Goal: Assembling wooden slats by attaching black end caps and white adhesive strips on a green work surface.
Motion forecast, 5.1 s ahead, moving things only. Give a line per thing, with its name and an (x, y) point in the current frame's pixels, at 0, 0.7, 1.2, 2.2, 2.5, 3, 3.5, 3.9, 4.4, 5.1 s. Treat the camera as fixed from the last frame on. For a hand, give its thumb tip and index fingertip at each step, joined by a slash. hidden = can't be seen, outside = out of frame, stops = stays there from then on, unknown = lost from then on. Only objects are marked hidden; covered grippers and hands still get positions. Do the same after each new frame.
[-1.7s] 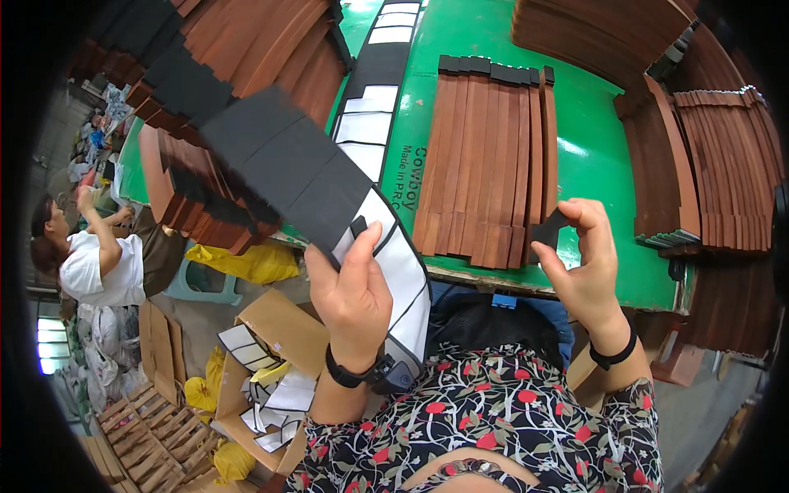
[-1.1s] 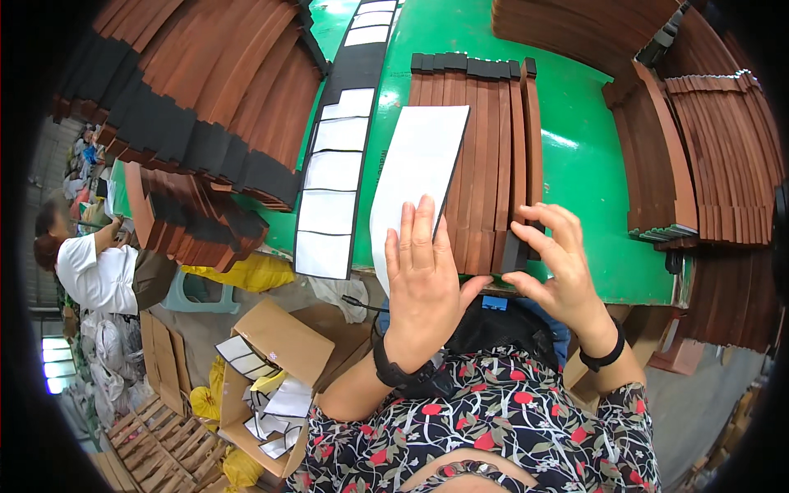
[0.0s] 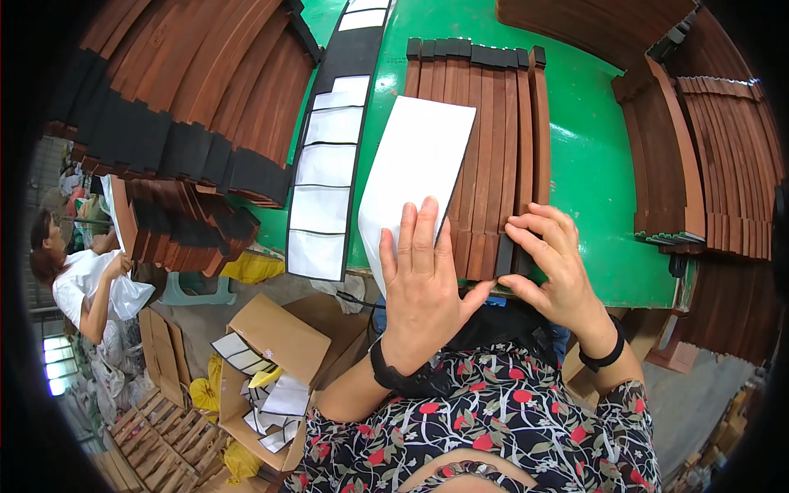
black foam pad sheet with white backing: (411, 182) (411, 183) (412, 181) (413, 181) (410, 181) (327, 209) (354, 220) (356, 255) (332, 246) (387, 171)
small black foam pad: hidden hidden hidden hidden hidden (350, 220) (365, 261) (380, 286) (499, 215) (502, 254)
left hand: (478, 285)/(442, 219) (481, 284)/(443, 221) (477, 284)/(443, 219) (480, 282)/(444, 217) (482, 283)/(446, 215) (339, 247)/(284, 202) (348, 272)/(346, 248) (356, 284)/(343, 254) (341, 288)/(342, 257) (472, 287)/(413, 212)

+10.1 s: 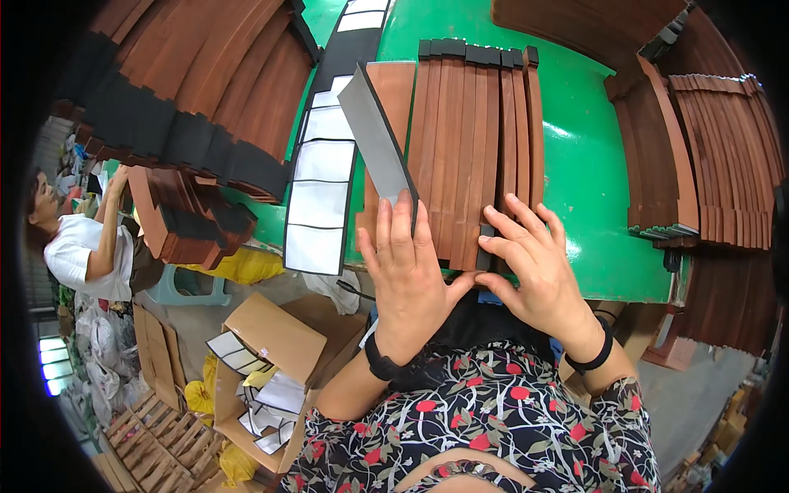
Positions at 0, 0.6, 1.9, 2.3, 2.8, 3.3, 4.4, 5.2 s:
black foam pad sheet with white backing: (388, 170) (315, 213) (346, 284) (353, 283) (361, 280) (373, 253) (312, 256) (350, 250)
small black foam pad: hidden hidden (397, 317) (394, 322) hidden hidden (439, 279) (496, 255)
left hand: (468, 275)/(421, 202) (321, 253)/(277, 216) (321, 280)/(356, 255) (337, 289)/(357, 254) (345, 286)/(369, 250) (354, 262)/(377, 231) (302, 264)/(217, 222) (453, 275)/(397, 225)
right hand: (485, 277)/(489, 244) (499, 278)/(490, 233) (414, 329)/(389, 300) (410, 324)/(380, 291) (410, 329)/(386, 313) (416, 305)/(392, 274) (433, 294)/(435, 258) (500, 273)/(520, 215)

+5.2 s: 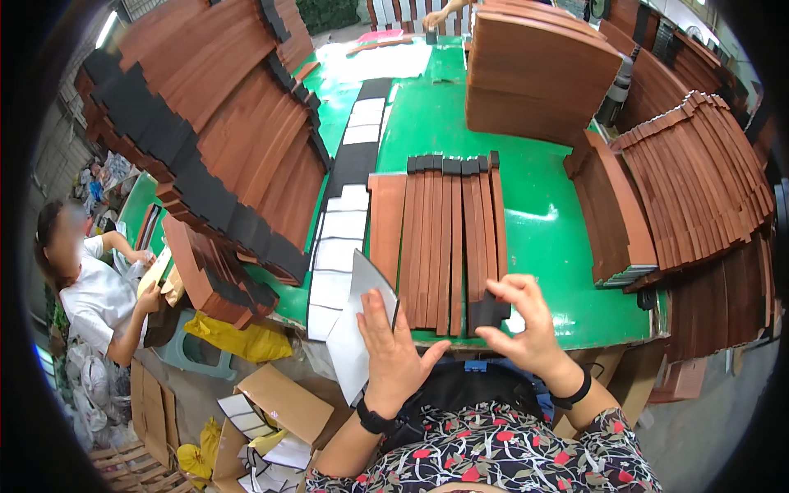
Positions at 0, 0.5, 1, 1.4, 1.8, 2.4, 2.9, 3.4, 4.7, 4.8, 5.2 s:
black foam pad sheet with white backing: (357, 323) (367, 309) (365, 308) (364, 306) (363, 306) (362, 306) (362, 306) (362, 306) (362, 304) (362, 304) (321, 289)
left hand: (444, 343)/(396, 303) (448, 341)/(407, 289) (452, 345)/(412, 294) (450, 347)/(412, 295) unknown
right hand: (480, 333)/(489, 285) (474, 339)/(477, 290) (471, 343)/(476, 312) (468, 344)/(471, 314) (467, 344)/(470, 312) (466, 343)/(470, 311) (464, 343)/(469, 311) (464, 343)/(469, 310) (466, 342)/(467, 318) (466, 345)/(466, 320) (467, 337)/(460, 317)

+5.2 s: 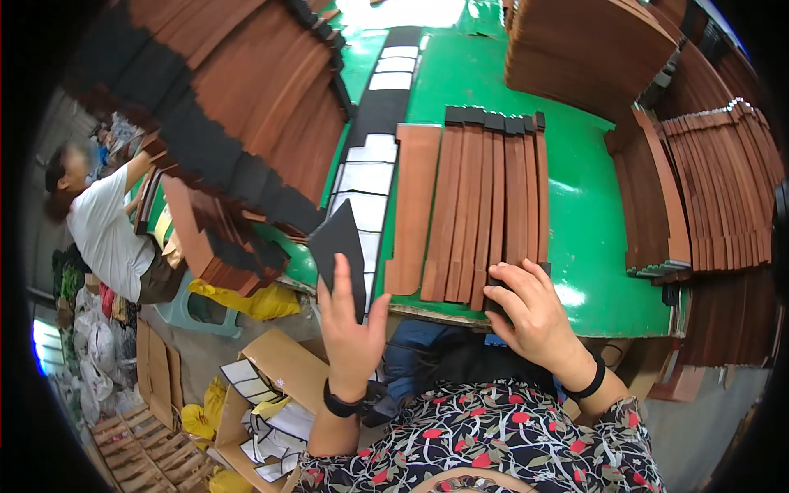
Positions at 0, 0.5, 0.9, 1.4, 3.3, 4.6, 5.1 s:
black foam pad sheet with white backing: (339, 253) (338, 295) (335, 277) (338, 290) (372, 307) (358, 350) (382, 327)
small black foam pad: hidden hidden hidden hidden hidden (418, 377) (414, 359)
brown wooden slat: (412, 210) (412, 210) (412, 210) (415, 189) (433, 206) (428, 199) (428, 199)
left hand: (382, 299)/(343, 254) (342, 322)/(291, 272) (333, 308)/(277, 265) (337, 316)/(288, 279) (375, 338)/(340, 305) (341, 354)/(344, 321) (371, 356)/(366, 314)
right hand: (496, 315)/(493, 293) (463, 328)/(465, 299) (407, 293)/(409, 273) (374, 281)/(378, 266) (433, 294)/(420, 268) (427, 386)/(420, 375) (425, 374)/(417, 346)

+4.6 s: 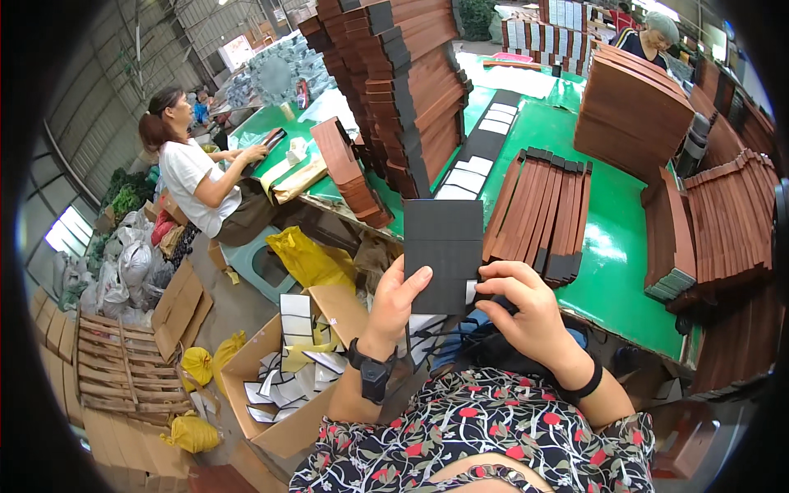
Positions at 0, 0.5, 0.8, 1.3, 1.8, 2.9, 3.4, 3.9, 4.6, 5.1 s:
black foam pad sheet with white backing: (441, 265) (460, 260) (480, 259) (417, 217) (478, 234) hidden (471, 237) stops
small black foam pad: (478, 292) (477, 287) (491, 287) (542, 262) (538, 276) stops
left hand: (426, 268)/(433, 251) (445, 279)/(447, 257) (464, 278)/(458, 247) (433, 265)/(432, 234) (508, 306)/(499, 240) unknown
right hand: (481, 307)/(482, 286) (479, 309)/(483, 270) (488, 310)/(499, 272) (533, 286)/(551, 247) (530, 296)/(542, 259) (532, 296)/(541, 258) (533, 295)/(541, 257) (534, 295)/(540, 256) (534, 295)/(545, 254) (532, 295)/(536, 266)

